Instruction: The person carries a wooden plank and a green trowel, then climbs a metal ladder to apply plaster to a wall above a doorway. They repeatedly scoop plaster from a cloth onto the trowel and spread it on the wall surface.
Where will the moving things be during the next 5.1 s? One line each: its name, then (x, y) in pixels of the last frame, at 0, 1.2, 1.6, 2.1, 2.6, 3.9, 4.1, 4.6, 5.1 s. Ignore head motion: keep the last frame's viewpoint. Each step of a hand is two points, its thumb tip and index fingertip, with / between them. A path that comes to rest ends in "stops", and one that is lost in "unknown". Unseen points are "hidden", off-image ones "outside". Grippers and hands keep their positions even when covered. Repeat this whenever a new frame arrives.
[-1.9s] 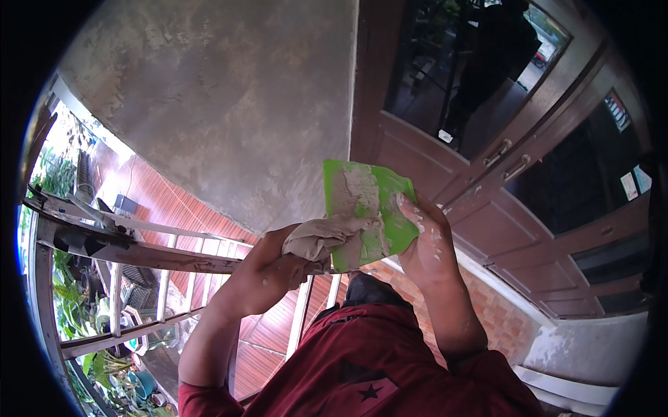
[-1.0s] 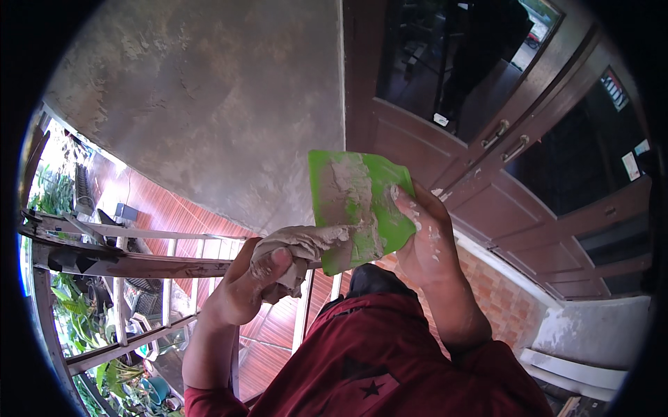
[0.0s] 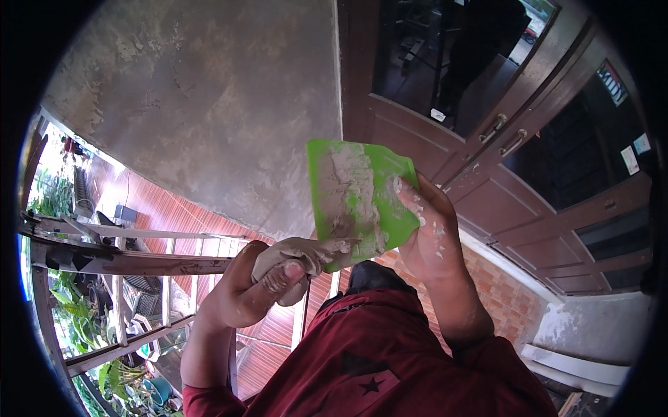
green plastic trowel: (360, 201) (359, 203) (363, 206) (367, 207) (363, 206) (347, 242) (347, 251) (343, 254) (348, 248)
cloth-like bag of gray plaster: (292, 262) (287, 275) (287, 274) (285, 278) (287, 289) (253, 256) (249, 250) (254, 259) (276, 273)
left hand: (289, 273)/(297, 251) (309, 305)/(311, 275) (298, 290)/(298, 291) (275, 316)/(315, 280) (288, 314)/(306, 286) (240, 263)/(269, 267) (237, 253)/(273, 256) (252, 268)/(273, 255) (287, 300)/(289, 266)
right hand: (403, 184)/(382, 164) (406, 186)/(384, 166) (409, 189)/(388, 167) (416, 189)/(393, 167) (414, 190)/(389, 169) (395, 217)/(369, 193) (392, 230)/(366, 206) (394, 230)/(366, 207) (396, 221)/(369, 196)

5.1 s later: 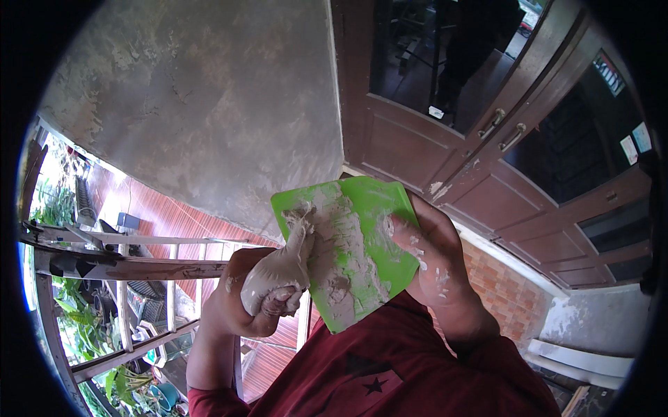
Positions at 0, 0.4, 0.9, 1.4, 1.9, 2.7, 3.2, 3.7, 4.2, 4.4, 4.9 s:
green plastic trowel: (348, 247) (348, 241) (352, 227) (354, 219) (373, 199) (363, 204) (343, 218) (339, 235) (359, 232) (363, 227) (358, 197)
cloth-like bag of gray plaster: (278, 274) (289, 289) (308, 305) (312, 316) (309, 278) (308, 293) (291, 274) (281, 257) (269, 253) (236, 241) (235, 210)
left hand: (289, 301)/(290, 267) (291, 319)/(299, 285) (310, 329)/(308, 305) (315, 346)/(315, 312) (314, 296)/(306, 254) (300, 303)/(308, 273) (292, 288)/(302, 261) (283, 268)/(285, 251) (270, 255)/(267, 241) (227, 232)/(245, 234) (219, 192)/(237, 199)
right hand: (395, 219)/(367, 195) (393, 212)/(368, 185) (400, 201)/(373, 175) (399, 192)/(373, 168) (421, 184)/(402, 160) (408, 187)/(387, 167) (388, 195)/(356, 180) (382, 206)/(351, 191) (396, 208)/(363, 195) (401, 206)/(373, 187) (393, 205)/(372, 182)

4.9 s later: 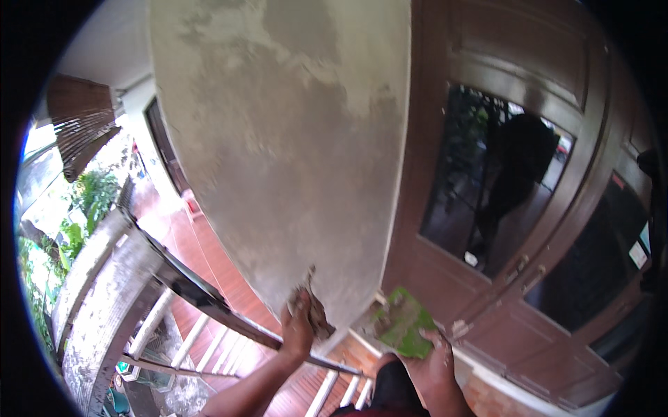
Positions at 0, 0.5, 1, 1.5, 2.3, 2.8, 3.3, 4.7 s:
green plastic trowel: (402, 324) (397, 307) (362, 217) (347, 197) (400, 183) (332, 120) (262, 38) (204, 42)
cloth-like bag of gray plaster: (309, 309) (314, 313) hidden hidden hidden (170, 278) (91, 206) (109, 203)
left hand: (302, 292)/(312, 302) (305, 295)/(318, 302) (313, 318)/(315, 315) (327, 335)/(321, 325) (323, 283)/(335, 294) (163, 265)/(185, 297) (91, 189)/(96, 217) (100, 172)/(110, 187)
right hand: (425, 333)/(413, 316) (413, 313)/(403, 305) (380, 220)/(373, 215) (364, 195)/(356, 195) (423, 181)/(414, 184) (360, 107)/(355, 115) (282, 23)/(282, 32) (195, 58)/(207, 44)

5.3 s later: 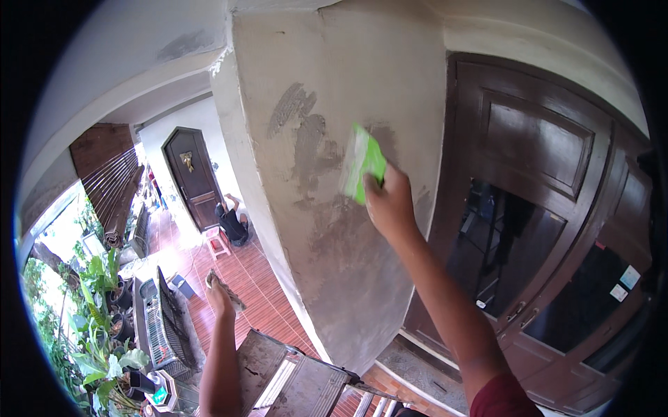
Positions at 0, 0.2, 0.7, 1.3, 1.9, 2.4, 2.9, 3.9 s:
green plastic trowel: (363, 165) (318, 99) (287, 181) (321, 117) (258, 183) (314, 130) (342, 214) (354, 219)
cloth-like bag of gray plaster: (224, 291) (229, 291) (232, 273) (235, 275) (237, 274) (242, 273) (237, 276) (234, 295)
left hand: (214, 278)/(220, 280) (223, 278)/(229, 281) (233, 271)/(235, 267) (238, 271)/(238, 268) (242, 271)/(242, 266) (244, 270)/(244, 267) (242, 271)/(244, 271) (232, 284)/(237, 286)
right hand: (363, 179)/(362, 163) (331, 140)/(330, 114) (293, 216)/(287, 184) (332, 154)/(328, 125) (277, 218)/(278, 177) (314, 166)/(311, 132) (349, 235)/(344, 210) (372, 227)/(367, 220)

